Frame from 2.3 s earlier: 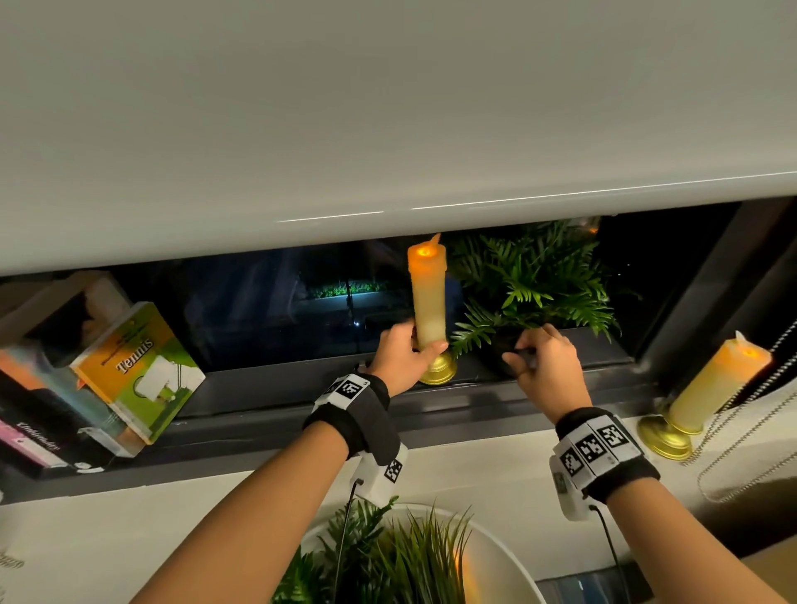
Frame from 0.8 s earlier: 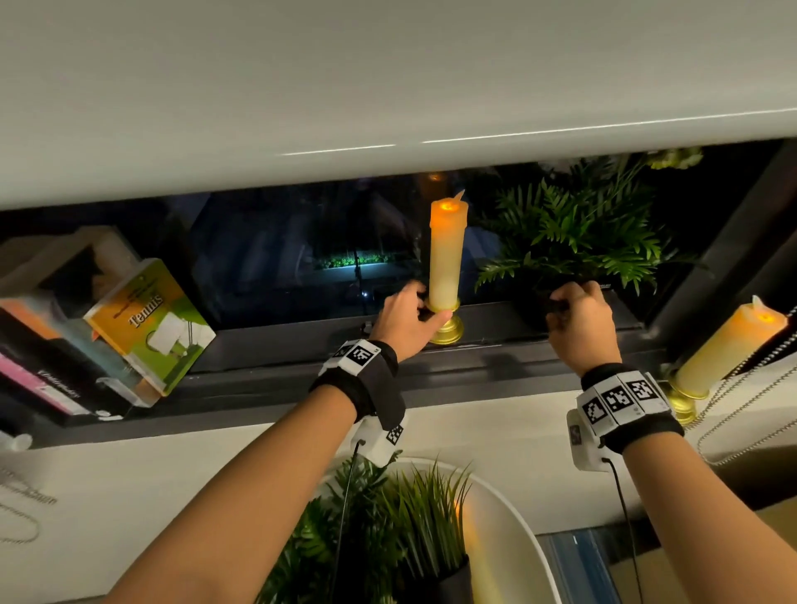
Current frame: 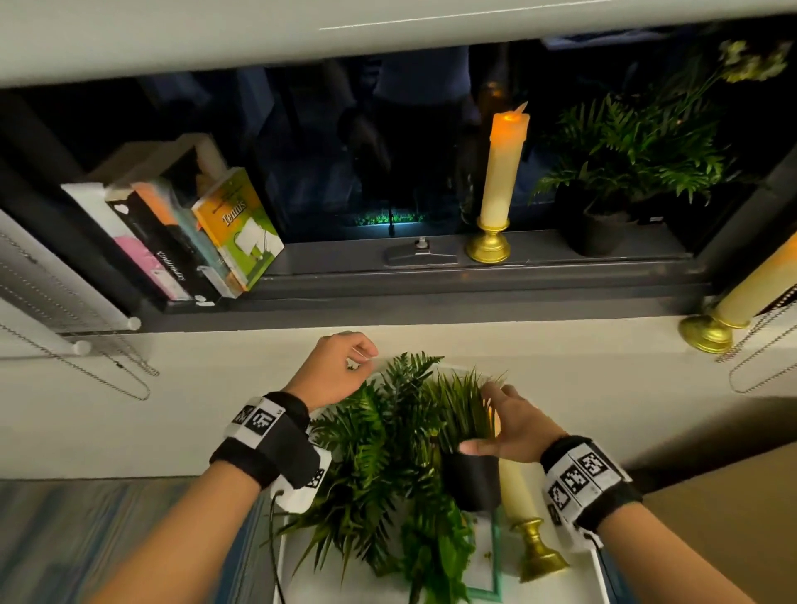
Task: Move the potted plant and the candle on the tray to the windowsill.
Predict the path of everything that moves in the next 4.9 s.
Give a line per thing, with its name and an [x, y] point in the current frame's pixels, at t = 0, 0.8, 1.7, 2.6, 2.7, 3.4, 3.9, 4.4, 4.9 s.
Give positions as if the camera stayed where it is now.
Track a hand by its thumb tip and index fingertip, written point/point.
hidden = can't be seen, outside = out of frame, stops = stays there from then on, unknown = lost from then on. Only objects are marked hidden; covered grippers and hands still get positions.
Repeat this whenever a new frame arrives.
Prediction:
potted spiky grass: [466, 442] [470, 425] [315, 288] [294, 308] stops
left hand: [371, 360]/[377, 357] [379, 374]/[386, 372] [332, 349]/[313, 317] [300, 379]/[298, 359] [300, 391]/[304, 375] [358, 397]/[383, 381] [458, 477]/[458, 441] [437, 470]/[444, 441] [433, 463]/[434, 438]
right hand: [460, 447]/[479, 395] [455, 462]/[484, 401] [321, 346]/[340, 269] [383, 353]/[381, 313] [437, 373]/[430, 350] [472, 461]/[468, 432] [488, 454]/[476, 434] [484, 477]/[479, 439] [463, 527]/[478, 469]

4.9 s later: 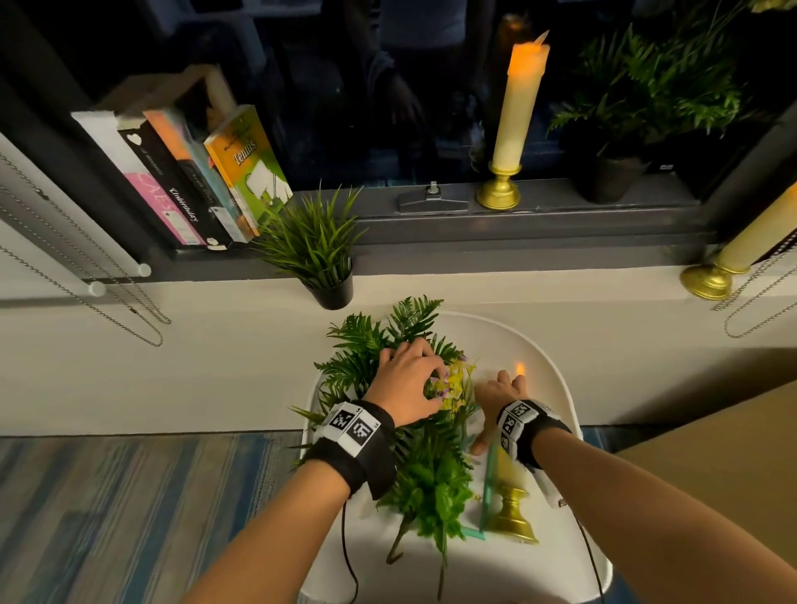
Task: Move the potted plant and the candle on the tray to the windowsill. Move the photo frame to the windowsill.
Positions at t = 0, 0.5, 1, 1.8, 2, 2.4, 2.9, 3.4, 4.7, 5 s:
teal photo frame: [474, 473] [487, 434] [502, 386] [521, 299] [501, 259] [429, 229] [421, 284] [398, 170] [306, 144] [301, 147]
artificial flower bunch: [436, 461] [449, 439] [467, 426] [432, 457] [432, 457] [432, 457] [432, 457] [432, 457] hidden hidden
left hand: [444, 397]/[445, 375] [442, 386]/[444, 362] [447, 392]/[476, 342] [460, 341]/[456, 316] [438, 293]/[426, 262] [360, 246]/[357, 250] [383, 249]/[408, 245] [333, 198]/[316, 151] [298, 243]/[315, 238] [303, 225]/[304, 204]
right hand: [469, 458]/[483, 409] [476, 379]/[490, 368] [494, 341]/[507, 321] [563, 254]/[582, 241] [569, 210]/[586, 198] [488, 218]/[507, 184] [430, 281]/[434, 264] [447, 197]/[440, 179] [341, 174]/[338, 159] [337, 175]/[328, 160]

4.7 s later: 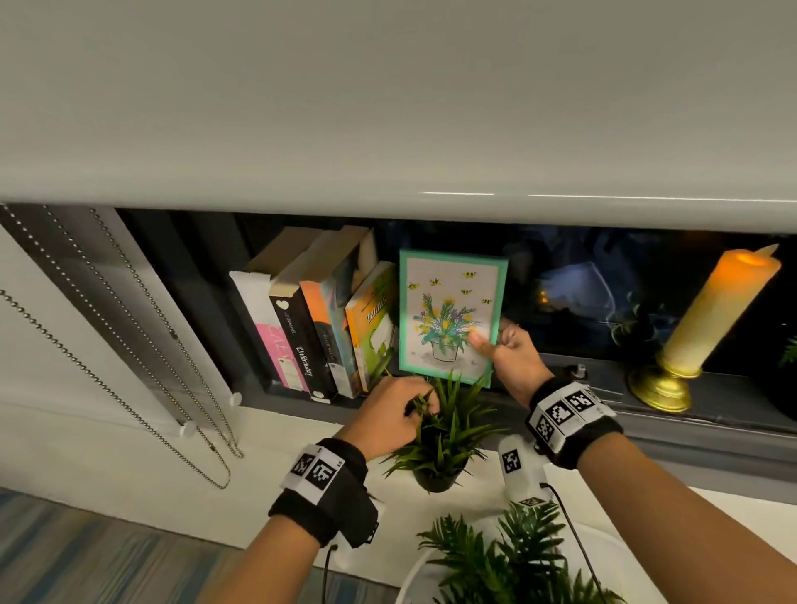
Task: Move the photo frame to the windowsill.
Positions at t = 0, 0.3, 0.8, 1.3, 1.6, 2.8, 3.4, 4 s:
teal photo frame: [450, 318] [446, 322] [443, 321] [441, 320] [441, 317] [435, 319] [438, 319] [428, 317]
left hand: [413, 416]/[436, 418] [423, 397]/[428, 372] [428, 387]/[402, 338] [426, 388]/[396, 334] [425, 387]/[402, 340] [428, 385]/[397, 334] [430, 377]/[398, 326] [428, 373]/[393, 326]
right hand: [470, 339]/[466, 320] [466, 340]/[457, 321] [460, 351]/[449, 334] [456, 350]/[449, 333] [454, 347]/[458, 330] [456, 356]/[458, 331] [456, 341]/[462, 322] [450, 340]/[453, 320]

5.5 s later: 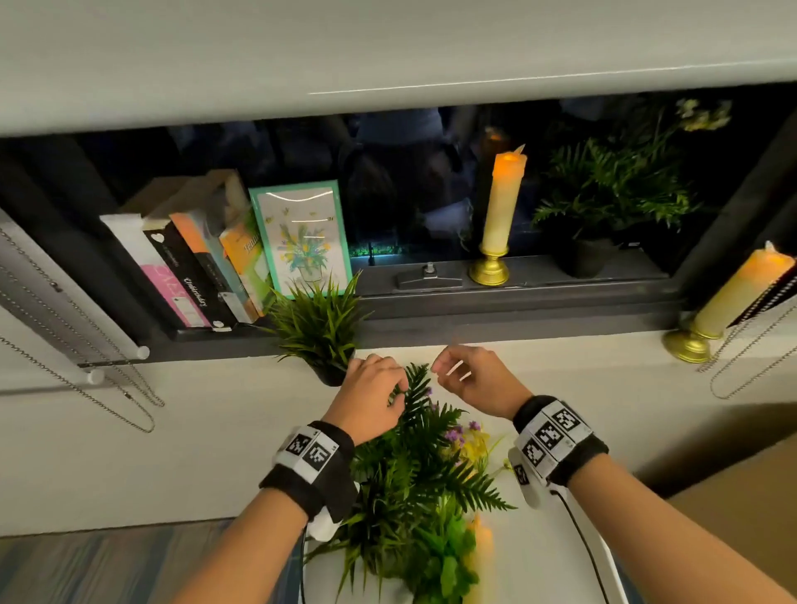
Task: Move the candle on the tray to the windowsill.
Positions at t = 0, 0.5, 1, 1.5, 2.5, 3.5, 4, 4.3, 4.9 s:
LED candle with gold base: [729, 304] [729, 304] [749, 283] [723, 282] [401, 222] [367, 228] stops
left hand: [405, 391]/[408, 387] [439, 382]/[445, 383] [478, 352]/[489, 351] [459, 345]/[472, 344] [341, 292]/[334, 285] [316, 303]/[328, 298] [324, 304]/[328, 286] [353, 315]/[363, 308] [400, 432]/[413, 438]
right hand: [444, 377]/[435, 373] [524, 336]/[520, 333] [724, 284]/outside [717, 278]/[762, 257] [393, 198]/[413, 175] [357, 220]/[376, 187] [379, 250]/[402, 215] [405, 297]/[408, 269] [493, 425]/[500, 432]

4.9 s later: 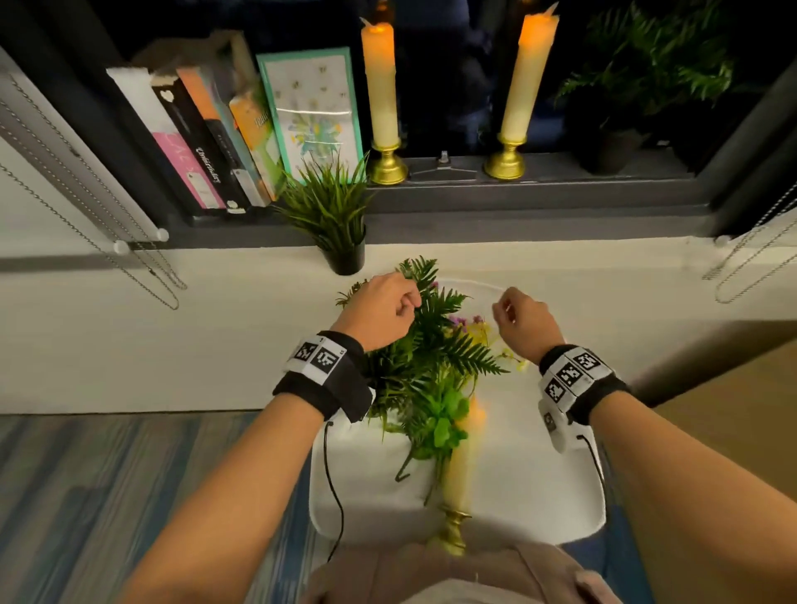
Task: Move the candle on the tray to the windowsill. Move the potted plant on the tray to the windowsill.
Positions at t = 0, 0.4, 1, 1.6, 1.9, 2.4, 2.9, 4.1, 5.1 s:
LED candle with gold base: [461, 473] [461, 473] [464, 467] [510, 295] [454, 183] [438, 200] [445, 199] [441, 207] [441, 207]
potted fern: [421, 330] [421, 330] [421, 330] [421, 330] [421, 330] [421, 330] [421, 330] [412, 318] [431, 291]
left hand: [406, 301]/[418, 308] [395, 327]/[407, 330] [402, 309]/[406, 315] [412, 258]/[415, 267] [399, 229]/[408, 228] [419, 253]/[420, 236] [419, 275]/[431, 272] [357, 305]/[363, 304] [376, 331]/[370, 304]
right hand: [494, 307]/[501, 314] [478, 404]/[483, 406] [455, 426]/[464, 397] [508, 269]/[514, 251] [454, 165]/[468, 145] [425, 185]/[438, 157] [428, 179]/[452, 154] [415, 347]/[379, 323] [429, 276]/[435, 277]

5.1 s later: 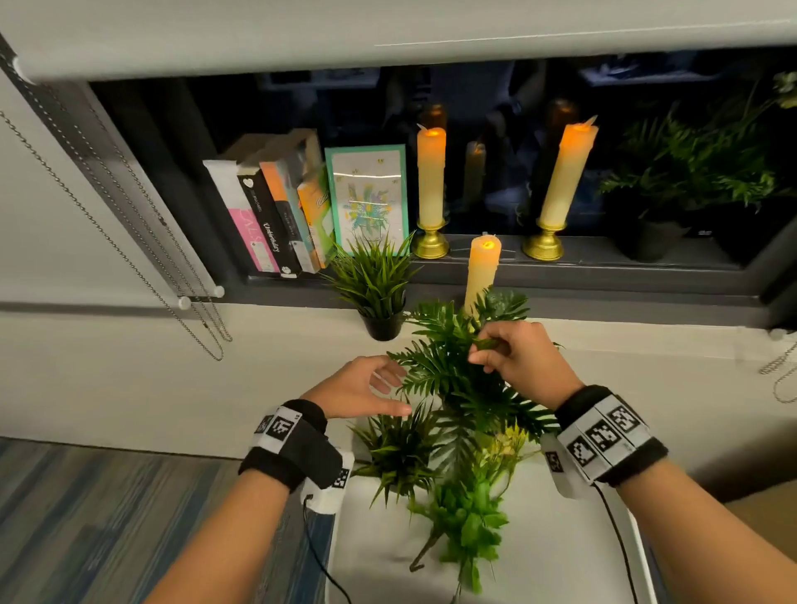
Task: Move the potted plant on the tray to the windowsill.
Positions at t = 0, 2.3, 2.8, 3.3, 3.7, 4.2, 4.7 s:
potted fern: [467, 367] [603, 278] [598, 282] [593, 286] stops
potted spiky grass: [398, 451] [398, 451] [398, 451] [398, 451] [407, 452] [414, 397] [431, 330]
left hand: [411, 408]/[406, 377] [438, 351]/[441, 337] [437, 369]/[441, 358] [439, 385]/[431, 372] [403, 436]/[409, 430] [408, 364]/[416, 364] [386, 364]/[386, 336]
right hand: [468, 357]/[474, 358] [555, 313]/[570, 319] unknown

